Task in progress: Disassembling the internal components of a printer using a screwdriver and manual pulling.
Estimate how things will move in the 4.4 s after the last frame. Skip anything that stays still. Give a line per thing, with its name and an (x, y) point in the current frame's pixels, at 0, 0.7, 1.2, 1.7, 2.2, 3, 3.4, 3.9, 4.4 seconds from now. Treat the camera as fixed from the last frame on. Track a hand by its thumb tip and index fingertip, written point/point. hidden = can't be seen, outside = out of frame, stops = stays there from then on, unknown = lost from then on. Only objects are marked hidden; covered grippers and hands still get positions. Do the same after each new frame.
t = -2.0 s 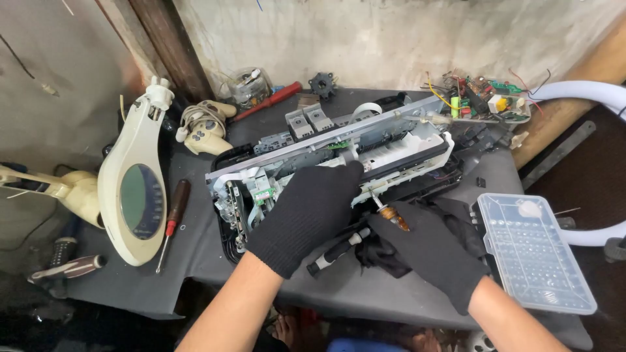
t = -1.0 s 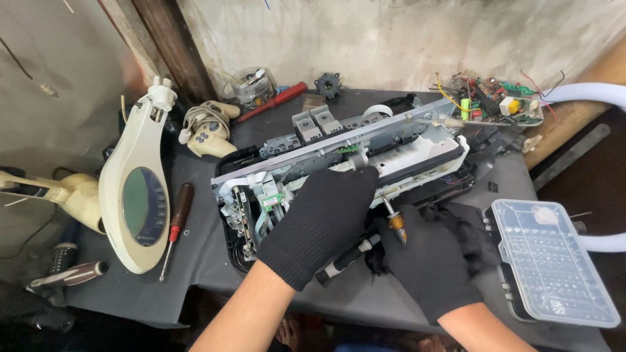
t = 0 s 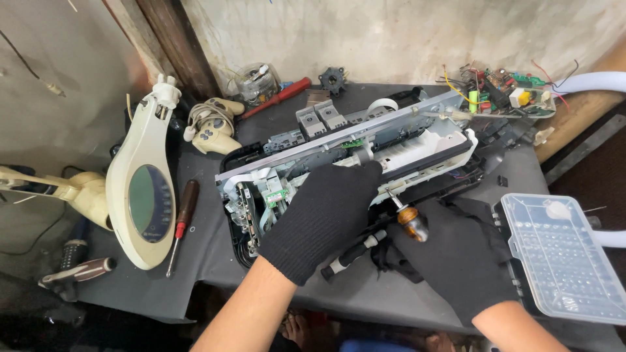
left hand: (350, 202)/(368, 182) (353, 201)/(367, 181) (350, 201)/(370, 175) (354, 200)/(370, 171) (351, 196)/(370, 169) (361, 192)/(371, 180) (358, 194)/(371, 184) (366, 198)/(367, 185) (388, 196)/(371, 191)
right hand: (397, 229)/(411, 215) (396, 220)/(399, 238) (392, 228)/(405, 222) (405, 204)/(419, 240) (406, 221)/(401, 232) (409, 250)/(409, 209) (401, 215)/(407, 205) (409, 234)/(409, 232) (406, 253)/(409, 223)

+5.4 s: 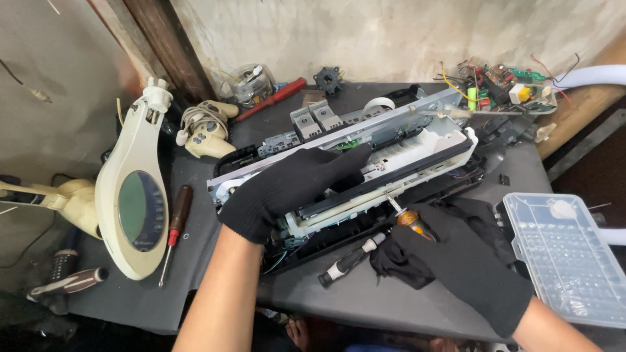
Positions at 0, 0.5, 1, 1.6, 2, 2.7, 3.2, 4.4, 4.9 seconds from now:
left hand: (369, 145)/(362, 189) (376, 160)/(354, 195) (380, 161)/(342, 198) (384, 174)/(349, 204) (374, 195)/(365, 197) (376, 192)/(364, 196) (376, 192)/(361, 181) (370, 193)/(359, 182) (371, 186)/(355, 195)
right hand: (399, 228)/(398, 230) (401, 233)/(405, 241) (415, 247)/(394, 229) (408, 244)/(394, 236) (389, 221)/(395, 234) (403, 227)/(412, 241) (394, 227)/(408, 217) (393, 226)/(415, 221) (410, 240)/(402, 213)

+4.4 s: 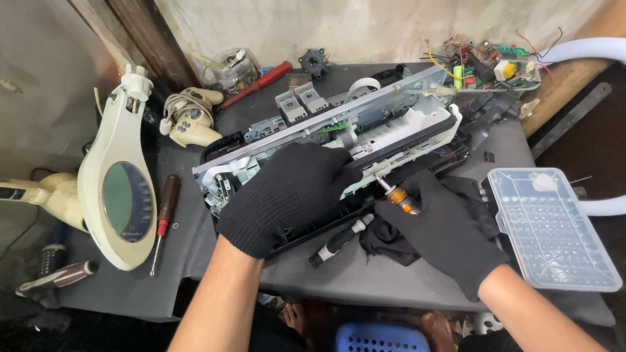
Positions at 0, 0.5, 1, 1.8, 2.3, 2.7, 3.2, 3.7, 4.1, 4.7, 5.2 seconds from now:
amber-handled screwdriver: (396, 196) (391, 202) (385, 204) (392, 197) stops
left hand: (357, 174)/(347, 164) (358, 167)/(343, 176) (358, 167)/(342, 178) (361, 170)/(337, 176) (346, 187)/(338, 173) (345, 194)/(337, 181) (340, 191)/(333, 183) (343, 192)/(335, 182) (344, 191)/(336, 182) (350, 180)/(337, 164) (346, 187)/(336, 174)
right hand: (381, 206)/(404, 200) (400, 219)/(391, 194) (370, 213)/(384, 193) (372, 204)/(380, 200) (388, 213)/(392, 199) (387, 210)/(387, 200) (384, 206)/(387, 205) (379, 205)/(396, 223) (381, 202)/(391, 219) (378, 197)/(390, 213) (377, 193)/(391, 209)

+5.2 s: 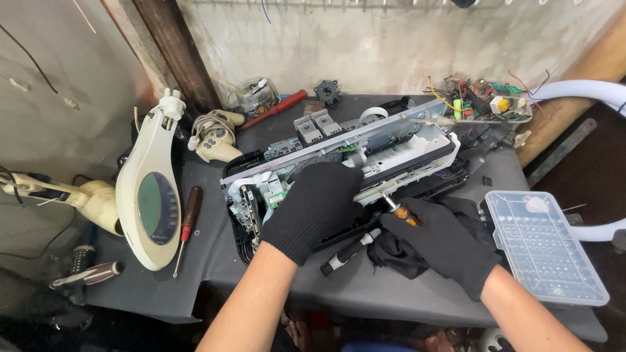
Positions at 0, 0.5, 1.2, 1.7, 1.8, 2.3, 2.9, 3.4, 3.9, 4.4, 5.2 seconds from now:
left hand: (356, 202)/(346, 190) (354, 203)/(344, 194) (358, 206)/(350, 192) (353, 209)/(344, 197) (350, 208)/(346, 194) (352, 209)/(347, 192) (351, 208)/(356, 181) (348, 206)/(354, 181) (350, 207)/(356, 177) (350, 206)/(352, 183) (351, 206)/(355, 177)
right hand: (383, 208)/(396, 223) (384, 212)/(394, 225) (388, 211)/(405, 230) (383, 217)/(392, 221) (379, 219)/(393, 213) (392, 235)/(400, 231) (381, 235)/(392, 213) (413, 242)/(397, 219) (387, 225)/(400, 205) (387, 221)/(397, 211) (393, 220)/(395, 205)

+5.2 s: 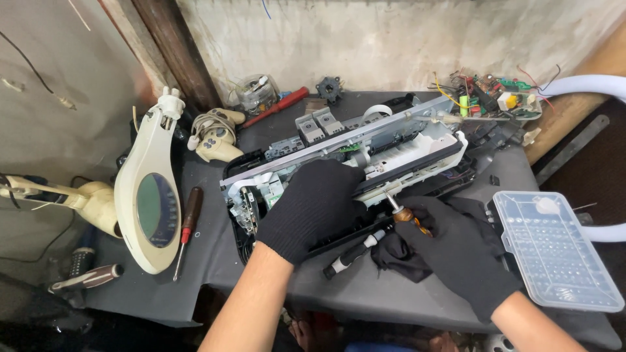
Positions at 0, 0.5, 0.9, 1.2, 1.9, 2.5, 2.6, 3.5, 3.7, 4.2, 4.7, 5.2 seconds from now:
left hand: (356, 207)/(360, 177) (357, 207)/(355, 187) (352, 206)/(371, 188) (353, 207)/(375, 185) (354, 208)/(371, 187) (354, 206)/(367, 183) (353, 205)/(371, 179) (356, 207)/(371, 178) (356, 207)/(371, 182) (355, 208)/(374, 178) (353, 209)/(374, 181) (357, 209)/(372, 176)
right hand: (399, 222)/(401, 206) (400, 219)/(402, 211) (395, 218)/(399, 237) (405, 224)/(393, 230) (418, 242)/(403, 215) (390, 224)/(401, 215) (387, 218)/(400, 214) (376, 232)/(394, 237) (417, 243)/(399, 235) (399, 229)/(406, 235) (430, 242)/(404, 216) (390, 227)/(389, 213)

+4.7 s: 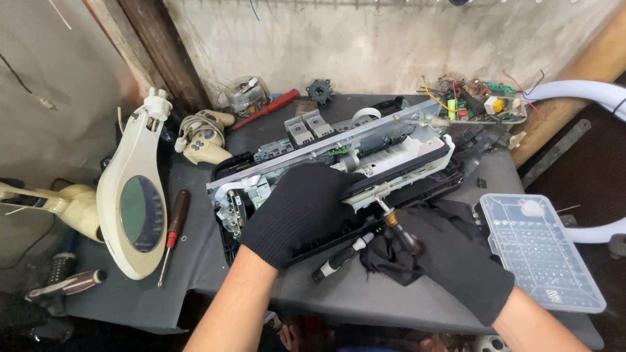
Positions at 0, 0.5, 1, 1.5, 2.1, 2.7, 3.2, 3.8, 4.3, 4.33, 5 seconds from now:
left hand: (342, 212)/(364, 184) (347, 211)/(362, 178) (343, 209)/(362, 178) (343, 210)/(360, 186) (344, 210)/(361, 180) (343, 212)/(360, 185) (344, 211)/(354, 190) (343, 211)/(339, 198) (344, 211)/(341, 197) stops
right hand: (419, 244)/(393, 218) (380, 230)/(378, 215) (375, 221)/(381, 230) (392, 211)/(383, 214) (365, 234)/(380, 224) (376, 234)/(383, 228) (375, 225)/(390, 232) (385, 229)/(388, 212) (378, 228)/(384, 221) (378, 227)/(384, 220) (373, 219)/(373, 220)

